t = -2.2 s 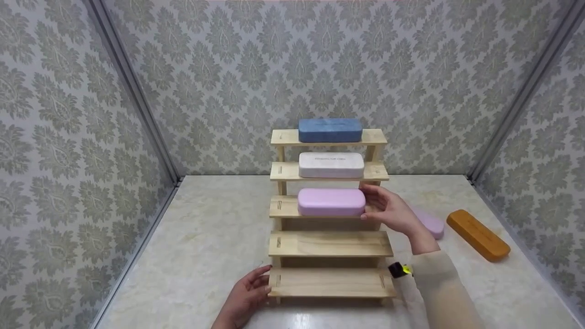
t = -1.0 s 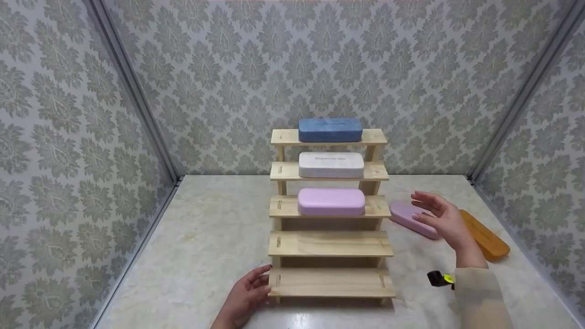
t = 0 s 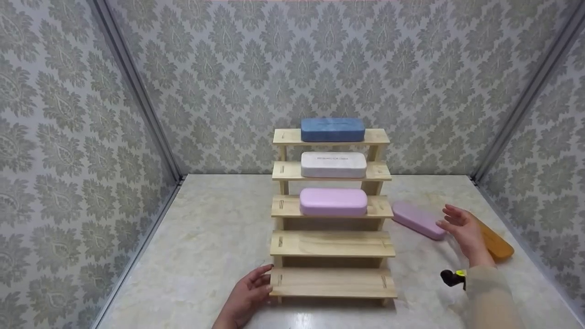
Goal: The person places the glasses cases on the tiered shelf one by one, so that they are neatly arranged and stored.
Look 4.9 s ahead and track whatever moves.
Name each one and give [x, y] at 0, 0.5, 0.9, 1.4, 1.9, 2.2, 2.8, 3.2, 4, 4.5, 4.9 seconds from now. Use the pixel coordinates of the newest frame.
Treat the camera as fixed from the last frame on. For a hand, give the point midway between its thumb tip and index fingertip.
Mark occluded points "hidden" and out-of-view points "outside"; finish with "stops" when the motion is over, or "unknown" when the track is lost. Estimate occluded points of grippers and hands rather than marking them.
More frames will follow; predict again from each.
pink glasses case: [419, 220] [419, 220] [419, 220] [419, 221] [420, 222] [420, 223] [430, 224] [438, 221] [445, 219] [423, 226] [395, 233]
right hand: [433, 210] [432, 217] [429, 220] [426, 225] [425, 224] [427, 225] [438, 226] [447, 226] [457, 224] [436, 231] [409, 235]

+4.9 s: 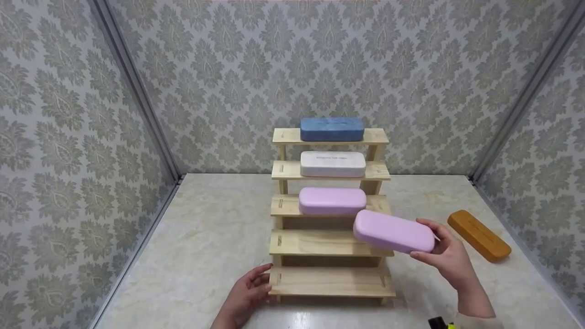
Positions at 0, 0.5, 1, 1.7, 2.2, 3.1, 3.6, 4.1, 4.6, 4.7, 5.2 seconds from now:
pink glasses case: [394, 232] [363, 234] [339, 237] [333, 237] stops
right hand: [408, 234] [376, 233] [352, 233] [345, 233] [346, 234] [346, 233] [355, 234] [377, 236] [403, 238] [409, 237] [440, 238]

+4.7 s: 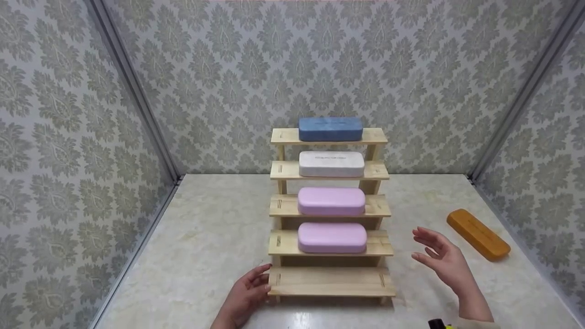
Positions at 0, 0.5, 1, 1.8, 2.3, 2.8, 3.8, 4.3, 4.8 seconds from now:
right hand: [408, 237] [439, 237] [467, 236] [491, 230] [488, 237] unknown

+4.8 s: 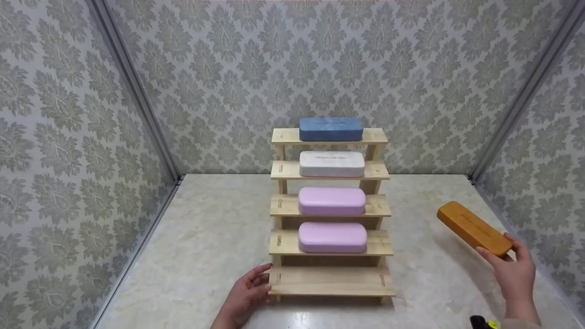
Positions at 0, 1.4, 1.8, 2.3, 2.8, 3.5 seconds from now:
orange-brown glasses case: [474, 229] [400, 249] [364, 267] [338, 277] stops
right hand: [485, 236] [417, 252] [381, 263] [354, 273] [348, 273] [348, 272]

